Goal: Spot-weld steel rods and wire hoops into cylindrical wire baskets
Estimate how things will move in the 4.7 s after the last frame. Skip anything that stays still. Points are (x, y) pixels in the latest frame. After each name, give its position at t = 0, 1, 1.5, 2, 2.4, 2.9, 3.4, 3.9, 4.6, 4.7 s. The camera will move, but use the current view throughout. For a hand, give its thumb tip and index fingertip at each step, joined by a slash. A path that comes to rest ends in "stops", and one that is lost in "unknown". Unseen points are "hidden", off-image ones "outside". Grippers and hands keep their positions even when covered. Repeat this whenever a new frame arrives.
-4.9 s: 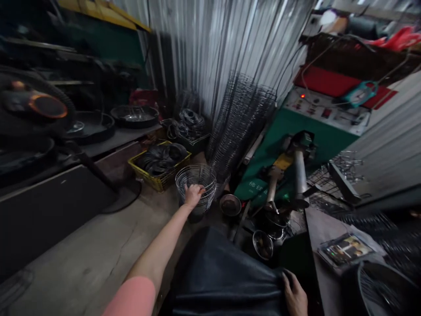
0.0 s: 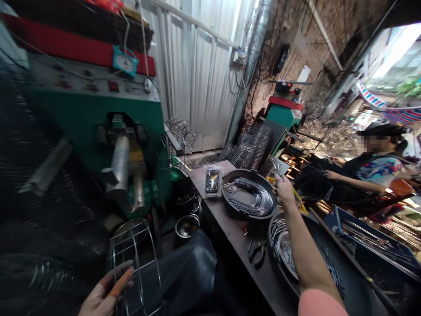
round wire basket frame: (135, 268) (96, 298) (102, 257) (109, 244) (113, 238) (111, 239) (118, 237) (114, 234) stops
bent wire hoop handle: (278, 172) (167, 215) (153, 219) (155, 214) (156, 211) (158, 211) (158, 208) (149, 209) stops
left hand: (128, 280)/(128, 269) (87, 282)/(94, 275) (97, 240)/(100, 239) (107, 229)/(109, 229) (112, 221)/(112, 223) (112, 219)/(111, 222) (116, 219)/(115, 221) (113, 217)/(112, 220) (110, 214)/(110, 217) (111, 213)/(110, 215)
right hand: (276, 174)/(276, 176) (190, 209)/(189, 209) (174, 207)/(172, 207) (173, 202)/(171, 203) (173, 199)/(172, 199) (180, 198)/(178, 197) (175, 210)/(172, 208) (152, 209)/(148, 210) (149, 205)/(146, 206) (150, 204)/(146, 205)

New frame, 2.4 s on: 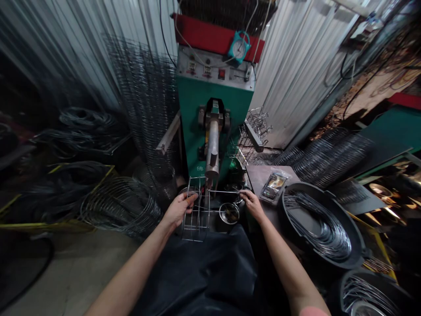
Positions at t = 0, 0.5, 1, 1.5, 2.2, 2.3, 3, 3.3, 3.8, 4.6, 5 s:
round wire basket frame: (196, 209) (195, 210) (199, 210) (197, 206) (197, 204) (198, 203) (197, 203) (198, 225) (199, 269) (202, 267) (185, 252)
bent wire hoop handle: (224, 198) (224, 199) (227, 197) (221, 195) (219, 193) (220, 193) (220, 192) (228, 205) (240, 251) (244, 280) (237, 270)
left hand: (199, 196)/(196, 196) (199, 195)/(196, 194) (202, 196)/(198, 195) (200, 193)/(196, 193) (199, 189)/(196, 190) (199, 188)/(196, 189) (200, 188)/(196, 188) (197, 205)/(193, 206) (173, 296)/(186, 278) (176, 311)/(186, 296) (172, 279)/(174, 255)
right hand: (240, 195)/(238, 194) (246, 196)/(243, 194) (241, 207)/(237, 203) (223, 197)/(219, 196) (222, 192)/(219, 191) (222, 191)/(219, 190) (222, 194)/(222, 186) (203, 244)/(200, 239) (229, 220)/(224, 230) (237, 210)/(224, 223) (276, 228)/(273, 218)

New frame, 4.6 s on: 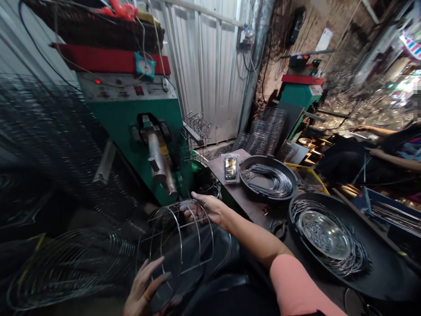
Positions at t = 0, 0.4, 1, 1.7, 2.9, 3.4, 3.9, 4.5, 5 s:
round wire basket frame: (176, 248) (160, 249) (151, 249) (151, 253) (143, 262) (139, 264) (139, 262) (155, 237) (161, 223)
bent wire hoop handle: (214, 237) (211, 237) (197, 226) (198, 227) (192, 235) (185, 237) (182, 234) (182, 213) (182, 201)
left hand: (169, 295)/(169, 274) (152, 272)/(151, 258) (142, 266)/(142, 256) (140, 271)/(143, 263) (109, 281)/(116, 275) (98, 276)/(107, 276) (108, 274)/(110, 269) (144, 231)/(145, 235) (156, 210)/(155, 216)
right hand: (191, 193)/(182, 206) (228, 192)/(226, 187) (227, 214)/(223, 208) (224, 210)/(222, 208) (217, 221)/(212, 221) (196, 233)/(187, 227) (191, 234)/(181, 231) (186, 203)/(185, 204) (190, 191)/(188, 192)

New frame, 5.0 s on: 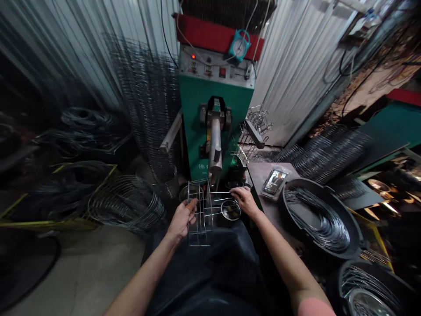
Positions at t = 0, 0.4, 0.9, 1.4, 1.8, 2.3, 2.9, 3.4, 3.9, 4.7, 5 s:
round wire basket frame: (198, 213) (203, 207) (203, 205) (204, 207) (204, 204) (203, 204) (203, 200) (205, 198) (203, 201) (183, 222) (206, 274)
bent wire hoop handle: (222, 201) (224, 195) (224, 193) (225, 193) (224, 191) (223, 190) (222, 187) (224, 187) (223, 187) (226, 210) (220, 223)
left hand: (198, 200)/(194, 203) (202, 194)/(197, 198) (203, 190)/(198, 195) (203, 190)/(197, 196) (203, 191)/(197, 195) (202, 191)/(197, 196) (202, 185)/(197, 190) (203, 181)/(197, 188) (203, 181)/(197, 188) (158, 216)/(167, 212) (154, 217)/(153, 201)
right hand: (232, 193)/(229, 194) (233, 188)/(230, 189) (232, 186)/(230, 185) (231, 192)/(231, 192) (227, 191)/(229, 193) (225, 189)/(228, 193) (225, 183)/(227, 188) (225, 180)/(227, 185) (225, 179)/(227, 185) (252, 213)/(247, 210) (220, 217)/(219, 213)

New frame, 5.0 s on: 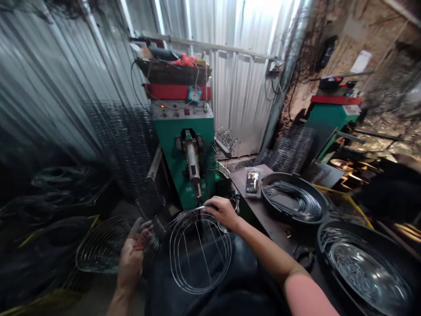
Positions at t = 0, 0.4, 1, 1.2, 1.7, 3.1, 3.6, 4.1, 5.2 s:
round wire basket frame: (200, 252) (204, 280) (202, 294) (204, 292) (210, 300) (211, 306) (212, 279) (211, 276) (209, 280)
bent wire hoop handle: (204, 213) (195, 188) (196, 212) (196, 212) (198, 212) (195, 212) (199, 200) stops
left hand: (151, 230)/(148, 219) (179, 202)/(178, 192) (187, 217)/(188, 213) (189, 217)/(192, 212) (189, 216)/(191, 213) (187, 214)/(191, 212) (190, 201)/(195, 201) stops
right hand: (202, 208)/(202, 208) (206, 190)/(204, 187) (207, 210)/(203, 207) (211, 211)/(204, 206) (212, 211)/(206, 207) (207, 210)/(201, 207) (209, 197)/(205, 196) stops

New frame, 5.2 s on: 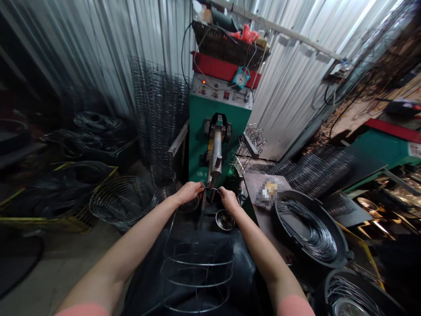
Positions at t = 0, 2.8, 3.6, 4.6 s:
round wire basket frame: (199, 278) (194, 260) (186, 244) (190, 233)
bent wire hoop handle: (210, 191) (214, 218) (212, 213) (210, 201)
short steel rod: hidden (315, 282) (252, 248) (214, 201)
left hand: (203, 188)/(204, 190) (185, 257)/(177, 254) (184, 250)/(175, 234) (186, 236)/(180, 229)
right hand: (218, 191)/(217, 193) (317, 286)/(310, 285) (253, 247)/(253, 250) (216, 200)/(214, 206)

